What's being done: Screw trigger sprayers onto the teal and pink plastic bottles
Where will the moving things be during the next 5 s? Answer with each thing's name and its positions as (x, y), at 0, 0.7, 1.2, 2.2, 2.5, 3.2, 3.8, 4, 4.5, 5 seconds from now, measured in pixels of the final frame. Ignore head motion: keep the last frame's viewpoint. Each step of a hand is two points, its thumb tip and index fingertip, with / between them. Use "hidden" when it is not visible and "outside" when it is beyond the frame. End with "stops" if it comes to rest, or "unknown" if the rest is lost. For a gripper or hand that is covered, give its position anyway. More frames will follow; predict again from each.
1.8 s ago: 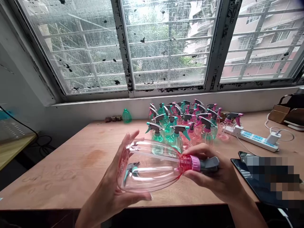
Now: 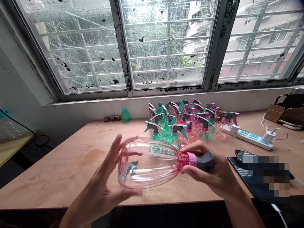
pink and grey trigger sprayer: (201, 160) (203, 160) (201, 159) (201, 159) (202, 159) (204, 161) (204, 165) (203, 166) (202, 162) (202, 163)
left hand: (132, 186)/(116, 138) (136, 199)/(130, 139) (138, 197)/(130, 138) (136, 191)/(128, 137) (136, 177)/(123, 137) (139, 197)/(128, 137) (141, 193)/(131, 138) (141, 180)/(127, 137) (143, 185)/(124, 137) (141, 189)/(127, 137)
right hand: (177, 169)/(180, 159) (179, 171)/(181, 158) (177, 168)/(180, 157) (178, 169)/(181, 157) (180, 168)/(182, 157) (180, 171)/(182, 158) (181, 181)/(180, 162) (179, 182)/(180, 163) (178, 175)/(180, 159) (178, 176)/(180, 160)

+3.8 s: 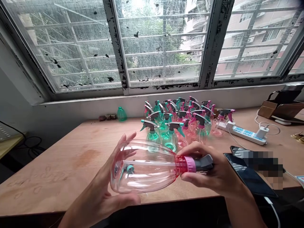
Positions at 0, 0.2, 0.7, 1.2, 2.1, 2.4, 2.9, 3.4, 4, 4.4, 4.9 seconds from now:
clear pink plastic bottle: (144, 167) (143, 167) (142, 168) (141, 168) (141, 169) (143, 167) (142, 171) (142, 174) (141, 166) (141, 171) (143, 167)
pink and grey trigger sprayer: (200, 164) (199, 165) (199, 161) (198, 162) (201, 164) (200, 162) (205, 164) (207, 163) (204, 164) (206, 164) (207, 163)
left hand: (136, 195)/(125, 138) (136, 181)/(120, 137) (138, 187)/(117, 137) (135, 191)/(120, 137) (129, 179)/(111, 140) (135, 184)/(118, 138) (134, 188)/(113, 142) (133, 188)/(111, 143) (129, 178)/(108, 141) (133, 184)/(111, 144) (132, 183)/(112, 142)
right hand: (177, 181)/(176, 162) (175, 182)/(176, 162) (174, 175)/(176, 158) (174, 176)/(176, 159) (174, 180)/(178, 163) (175, 177)/(178, 160) (178, 179)/(181, 159) (179, 178)/(182, 160) (178, 179)/(181, 161) (178, 178)/(180, 160) (180, 176)/(181, 160)

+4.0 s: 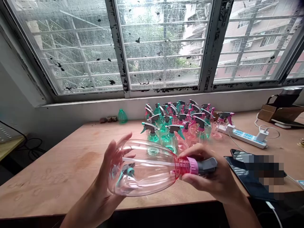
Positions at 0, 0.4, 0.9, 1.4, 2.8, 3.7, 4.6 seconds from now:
left hand: (130, 180)/(111, 142) (135, 185)/(114, 146) (133, 184)/(115, 144) unknown

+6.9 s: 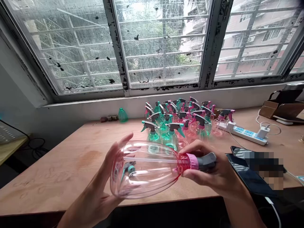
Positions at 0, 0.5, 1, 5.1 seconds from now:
clear pink plastic bottle: (145, 169) (149, 162) (147, 151) (216, 135)
pink and grey trigger sprayer: (203, 161) (198, 154) (186, 159) (226, 121)
teal and grey trigger sprayer: (128, 168) (128, 168) (128, 168) (141, 168)
left hand: (132, 188)/(112, 144) (135, 176)/(123, 144) (132, 166)/(122, 144) unknown
right hand: (179, 176)/(180, 158) (178, 162)/(178, 157) (170, 147)/(171, 160) (139, 173)/(137, 157)

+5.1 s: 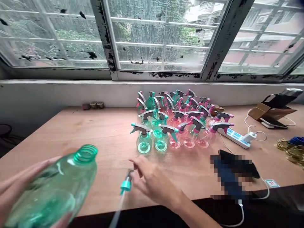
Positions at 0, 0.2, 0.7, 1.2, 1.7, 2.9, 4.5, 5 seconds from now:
clear teal plastic bottle: hidden hidden (107, 181) (112, 188) (127, 219) (135, 211) outside outside
teal and grey trigger sprayer: (128, 179) (155, 189) (148, 193) (216, 197) (224, 222) outside outside outside
right hand: (126, 183)/(124, 165) (123, 200)/(122, 182) (142, 205)/(139, 175) (197, 203)/(188, 184) outside/(195, 206) outside/(191, 227) outside outside

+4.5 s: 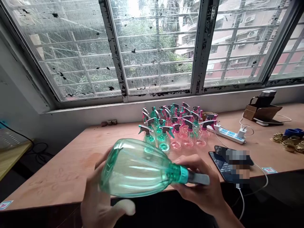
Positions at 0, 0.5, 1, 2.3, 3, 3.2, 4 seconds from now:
clear teal plastic bottle: (138, 168) (145, 159) (144, 159) (145, 169) (141, 173) stops
teal and grey trigger sprayer: (195, 178) (194, 168) (192, 166) (189, 163) (187, 168) (187, 166) (187, 164)
right hand: (167, 183)/(173, 168) (172, 176)/(173, 163) (171, 173)/(173, 161) (170, 172)/(172, 163) (168, 179)/(171, 167) (168, 178)/(171, 167) (168, 174)/(171, 164)

